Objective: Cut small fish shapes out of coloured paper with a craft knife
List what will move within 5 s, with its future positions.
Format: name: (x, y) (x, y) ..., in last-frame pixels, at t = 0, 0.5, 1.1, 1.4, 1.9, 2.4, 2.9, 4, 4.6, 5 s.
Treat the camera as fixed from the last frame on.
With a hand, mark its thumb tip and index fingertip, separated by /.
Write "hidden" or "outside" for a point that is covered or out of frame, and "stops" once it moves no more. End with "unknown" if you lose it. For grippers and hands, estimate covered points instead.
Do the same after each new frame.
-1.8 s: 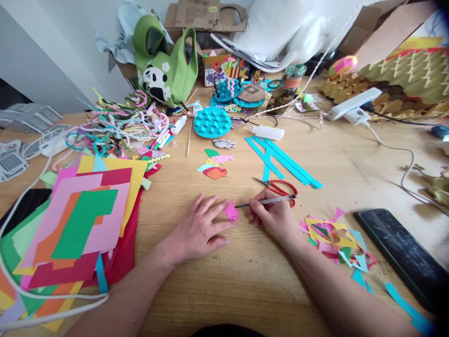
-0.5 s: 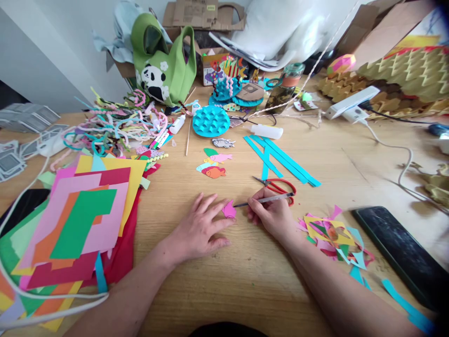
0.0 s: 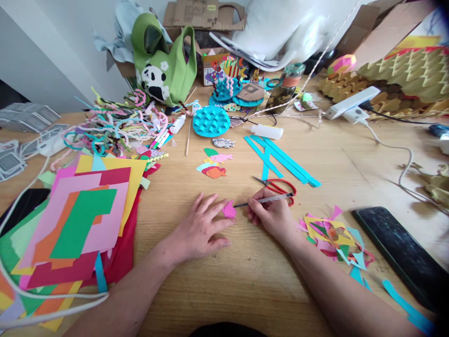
right hand: (246, 197)/(252, 205) (246, 198)/(253, 205) (245, 198)/(254, 205) (245, 199)/(254, 205) (245, 200)/(253, 205) (247, 201)/(254, 205) (247, 202)/(253, 205) (248, 205)/(255, 208) stops

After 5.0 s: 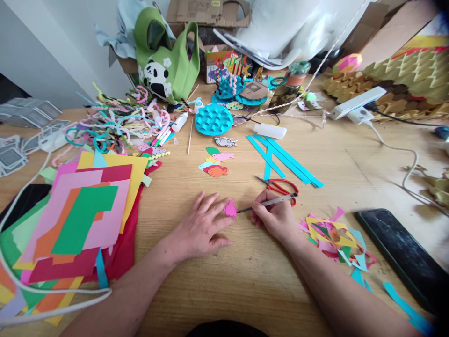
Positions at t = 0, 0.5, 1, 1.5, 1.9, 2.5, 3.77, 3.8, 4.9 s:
grey pen with black tip: (267, 202) (267, 203) (267, 203) (274, 205) (256, 215) (262, 216) (265, 211) (265, 211) (260, 213)
left hand: (231, 244)/(235, 220) (231, 243)/(235, 220) (231, 244)/(234, 220) (231, 243)/(235, 220) (229, 239)/(231, 219) (231, 235)/(231, 215) (233, 240)/(232, 219) (233, 240)/(233, 219) (231, 237)/(231, 217)
right hand: (249, 205)/(258, 208) (249, 205)/(257, 208) (250, 207)/(257, 209) (257, 198)/(253, 198) (244, 207)/(237, 204) (250, 206)/(246, 212) (245, 207)/(251, 213) stops

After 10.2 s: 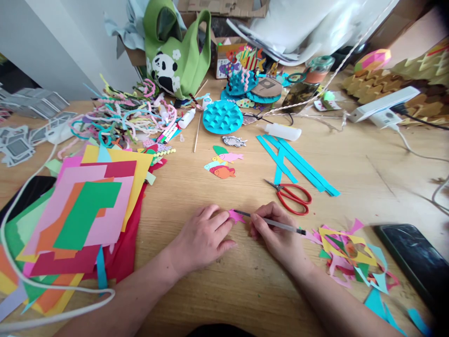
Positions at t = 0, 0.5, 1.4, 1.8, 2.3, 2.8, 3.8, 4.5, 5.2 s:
grey pen with black tip: (270, 221) (270, 221) (272, 221) (272, 221) (274, 221) (274, 221) (273, 232) (284, 229) (278, 230)
left hand: (235, 245)/(235, 223) (235, 244)/(235, 223) (235, 244)/(235, 223) (235, 244)/(235, 223) (235, 243)/(236, 224) (235, 244)/(236, 224) (236, 245)/(234, 223) (234, 242)/(239, 218) (235, 247)/(244, 219)
right hand: (251, 213)/(258, 222) (252, 212)/(258, 221) (252, 212)/(260, 221) (251, 213)/(260, 222) (253, 212)/(261, 221) (254, 212)/(262, 221) (257, 219)/(249, 217) (263, 216)/(257, 209) (261, 219)/(251, 207)

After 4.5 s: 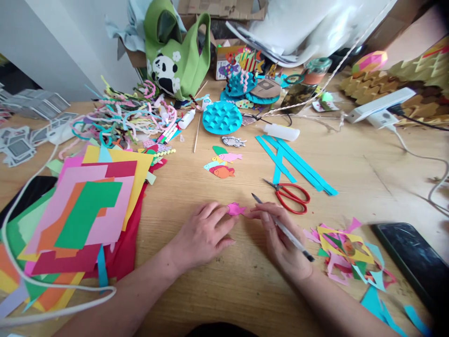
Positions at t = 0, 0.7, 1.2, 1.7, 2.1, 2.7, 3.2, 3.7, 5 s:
grey pen with black tip: (283, 227) (276, 229) (275, 212) (279, 211) (275, 211) (271, 210) stops
left hand: (234, 241)/(238, 218) (234, 246)/(244, 218) (234, 241)/(235, 220) (244, 252)/(252, 220) (244, 251)/(247, 223) (244, 252)/(249, 224) unknown
right hand: (262, 215)/(256, 208) (260, 217)/(250, 206) (257, 206)/(260, 214) (260, 203)/(265, 212) (256, 206)/(262, 213) (254, 206)/(260, 214) stops

